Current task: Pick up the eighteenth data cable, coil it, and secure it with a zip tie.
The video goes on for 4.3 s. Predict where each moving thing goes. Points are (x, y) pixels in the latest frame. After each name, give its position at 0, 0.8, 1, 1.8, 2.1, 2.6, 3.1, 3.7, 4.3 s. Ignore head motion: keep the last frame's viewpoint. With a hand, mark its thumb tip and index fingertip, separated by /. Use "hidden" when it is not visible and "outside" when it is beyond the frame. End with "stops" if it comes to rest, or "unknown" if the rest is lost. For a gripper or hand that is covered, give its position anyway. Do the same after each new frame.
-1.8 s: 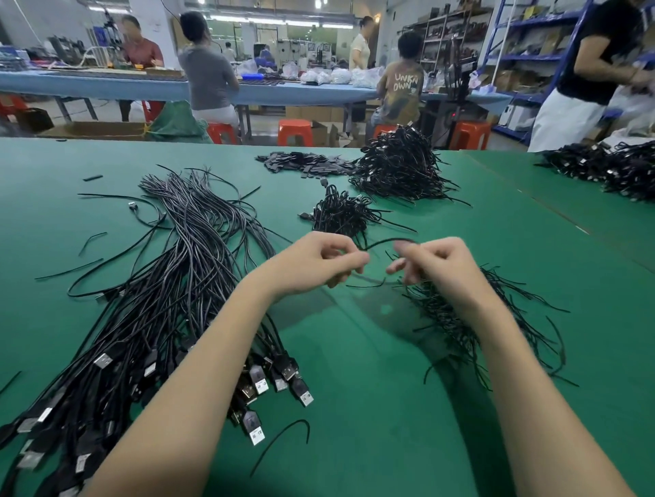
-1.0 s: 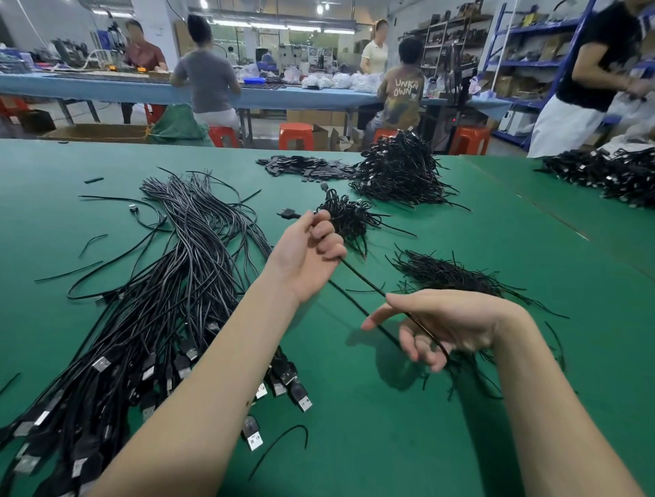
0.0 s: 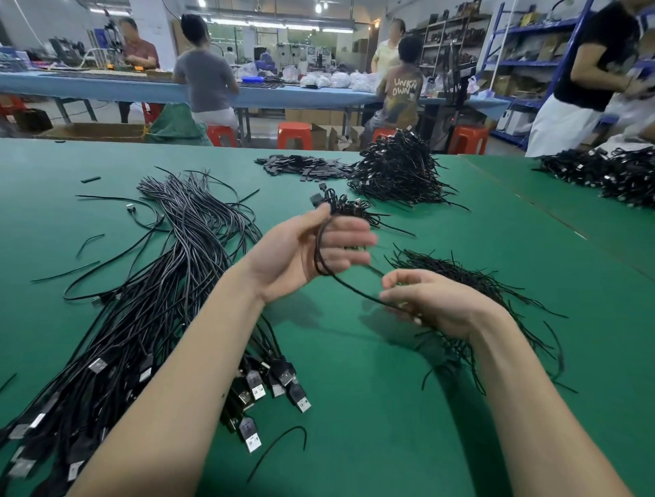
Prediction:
black USB data cable: (327, 261) (343, 269) (321, 237) (338, 275) (320, 245) (336, 253) (363, 251) (372, 251) (361, 245)
left hand: (330, 208)/(370, 227) (349, 238)/(372, 262) (311, 208)/(351, 213) (340, 247)/(360, 269) (309, 219)/(340, 222) (323, 217)/(320, 241) (352, 241)/(359, 255) (360, 262)/(363, 265) (349, 248)/(346, 255)
right hand: (376, 302)/(381, 294) (361, 252)/(356, 249) (345, 306)/(346, 307) (368, 258)/(353, 252) (338, 294)/(322, 296) (344, 255)/(343, 252) (370, 245)/(371, 247) (364, 242)/(364, 248) (401, 276)/(394, 280)

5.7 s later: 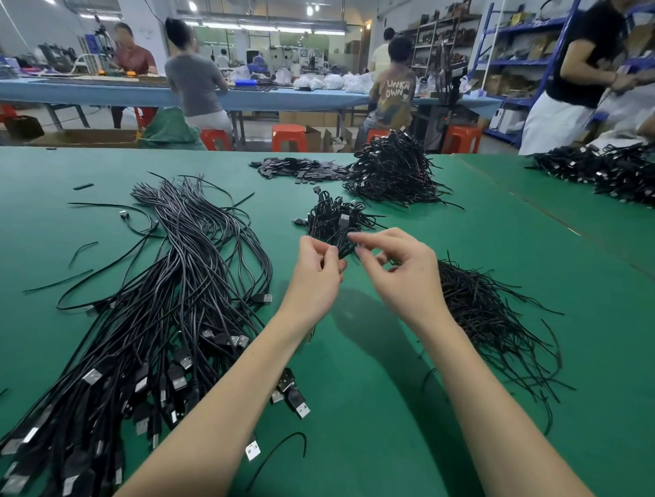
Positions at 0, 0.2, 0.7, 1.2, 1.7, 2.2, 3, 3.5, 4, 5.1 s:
black USB data cable: (343, 244) (345, 249) (337, 246) (370, 278) (384, 301) (373, 280) (357, 267) (353, 263) (354, 257) (341, 258)
thin black zip tie: (353, 245) (345, 253) (341, 261) (370, 283) (384, 283) (374, 270) (370, 254) (363, 250) (361, 246) (348, 252)
left hand: (331, 246)/(329, 253) (337, 248)/(334, 255) (321, 240)/(320, 252) (368, 265)/(353, 274) (380, 291)/(369, 296) (372, 279)/(371, 280) (365, 260)/(364, 254) (356, 250)/(360, 252) (359, 249)/(349, 241) (343, 246)/(344, 240)
right hand: (360, 248)/(351, 236) (357, 259)/(343, 247) (350, 268)/(348, 258) (370, 285)/(382, 265) (382, 283)/(416, 261) (377, 264)/(419, 257) (370, 255)/(374, 258) (367, 252)/(369, 255) (365, 246)/(365, 250) (353, 256)/(357, 248)

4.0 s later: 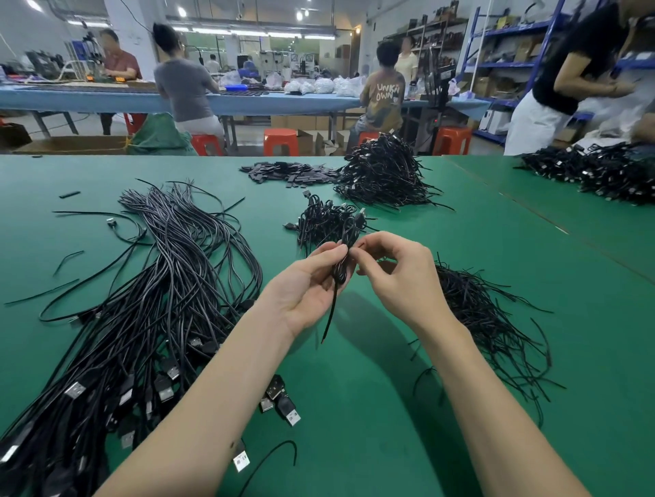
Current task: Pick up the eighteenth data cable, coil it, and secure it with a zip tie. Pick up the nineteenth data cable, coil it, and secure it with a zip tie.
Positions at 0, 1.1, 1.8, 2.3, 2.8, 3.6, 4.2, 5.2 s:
black USB data cable: (342, 261) (330, 262) (324, 260) (326, 258) (327, 257) (288, 228) (301, 232) hidden
thin black zip tie: (349, 250) (336, 256) (333, 256) (333, 263) (333, 265) hidden hidden hidden
left hand: (346, 253)/(338, 245) (332, 250)/(332, 244) (331, 247)/(331, 244) (329, 254)/(329, 250) (328, 258)/(331, 257) (288, 228)/(277, 227) (307, 240)/(307, 241) (247, 277)/(211, 252)
right hand: (353, 250)/(353, 254) (342, 260)/(345, 252) (335, 260)/(338, 258) (337, 266)/(343, 267) (338, 270)/(345, 273) (323, 281)/(316, 310) (329, 284)/(320, 311) (221, 347)/(241, 310)

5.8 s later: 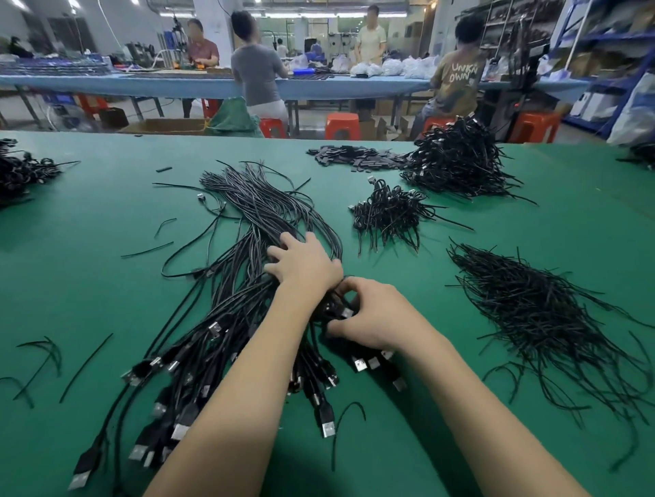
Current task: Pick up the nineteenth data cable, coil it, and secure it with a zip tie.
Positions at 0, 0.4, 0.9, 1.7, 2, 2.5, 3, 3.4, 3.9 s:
black USB data cable: (343, 310) (362, 297) (431, 232) (396, 252) (399, 265) (398, 266) (399, 274) (375, 229) (404, 272)
left hand: (336, 260)/(305, 243) (354, 268)/(332, 249) (420, 245)/(412, 290) (356, 199)/(380, 214) (339, 197)/(333, 207) (395, 213)/(428, 221) (415, 251)/(437, 281) (367, 193)/(406, 190) (415, 252)/(434, 279)
right hand: (325, 326)/(333, 294) (367, 307)/(368, 310) (519, 202)/(459, 198) (394, 286)/(391, 305) (432, 293)/(420, 312) (414, 236)/(406, 231) (443, 227)/(447, 233) (413, 294)/(412, 291) (438, 225)/(437, 225)

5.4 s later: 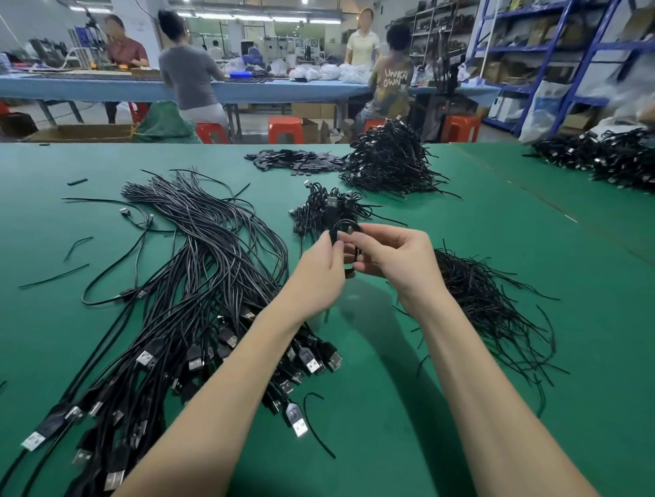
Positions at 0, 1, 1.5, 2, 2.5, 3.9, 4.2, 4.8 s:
black USB data cable: (345, 238) (340, 248) (340, 249) (348, 257) (344, 258) (378, 282) (335, 250) (344, 250)
thin black zip tie: hidden (399, 306) (379, 260) (337, 247) (344, 262) (368, 268) (334, 241) (351, 245)
left hand: (341, 238)/(353, 247) (330, 247)/(331, 252) (329, 249)/(330, 254) (339, 251)/(342, 255) (335, 248)/(333, 259) (360, 270)/(354, 277) (328, 241)/(327, 245) (353, 251)/(350, 248)
right hand: (348, 236)/(354, 231) (403, 313)/(407, 308) (385, 250)/(380, 248) (354, 251)/(352, 250) (354, 263)/(352, 261) (371, 263)/(364, 264) (338, 241)/(335, 240) (354, 246)/(355, 253)

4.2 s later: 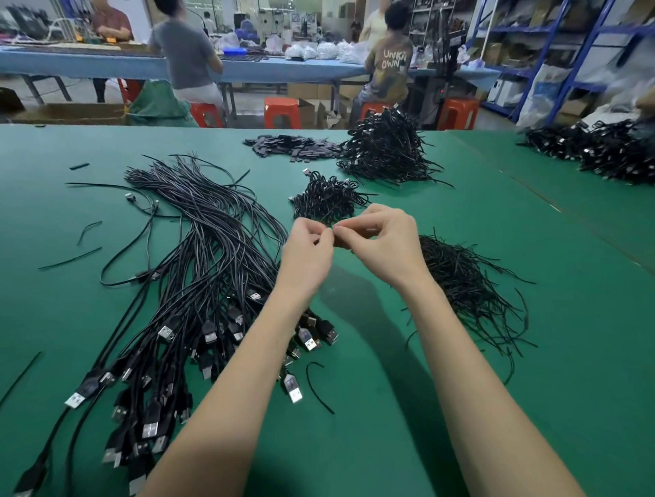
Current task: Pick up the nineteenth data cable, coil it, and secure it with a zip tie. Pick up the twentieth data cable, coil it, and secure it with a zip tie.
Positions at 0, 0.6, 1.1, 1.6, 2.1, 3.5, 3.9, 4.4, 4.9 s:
black USB data cable: (335, 238) (343, 238) (352, 210) (328, 231) (323, 229) (325, 225) (331, 169) (324, 186) hidden
thin black zip tie: (334, 230) (349, 233) (358, 226) (337, 219) (336, 223) hidden hidden hidden hidden
left hand: (328, 229)/(327, 233) (351, 239)/(348, 236) (352, 226)/(339, 211) (334, 219)/(329, 213) (329, 220)/(326, 216) (323, 218)/(320, 218) (336, 172)/(330, 164) (312, 217)/(312, 218) (286, 250)/(275, 237)
right hand: (337, 229)/(334, 228) (352, 234)/(353, 240) (345, 231)/(348, 231) (341, 222)/(343, 221) (341, 233)/(342, 222) (342, 229)/(327, 242) (342, 246)/(330, 265) (340, 251)/(329, 266) (313, 276)/(306, 270)

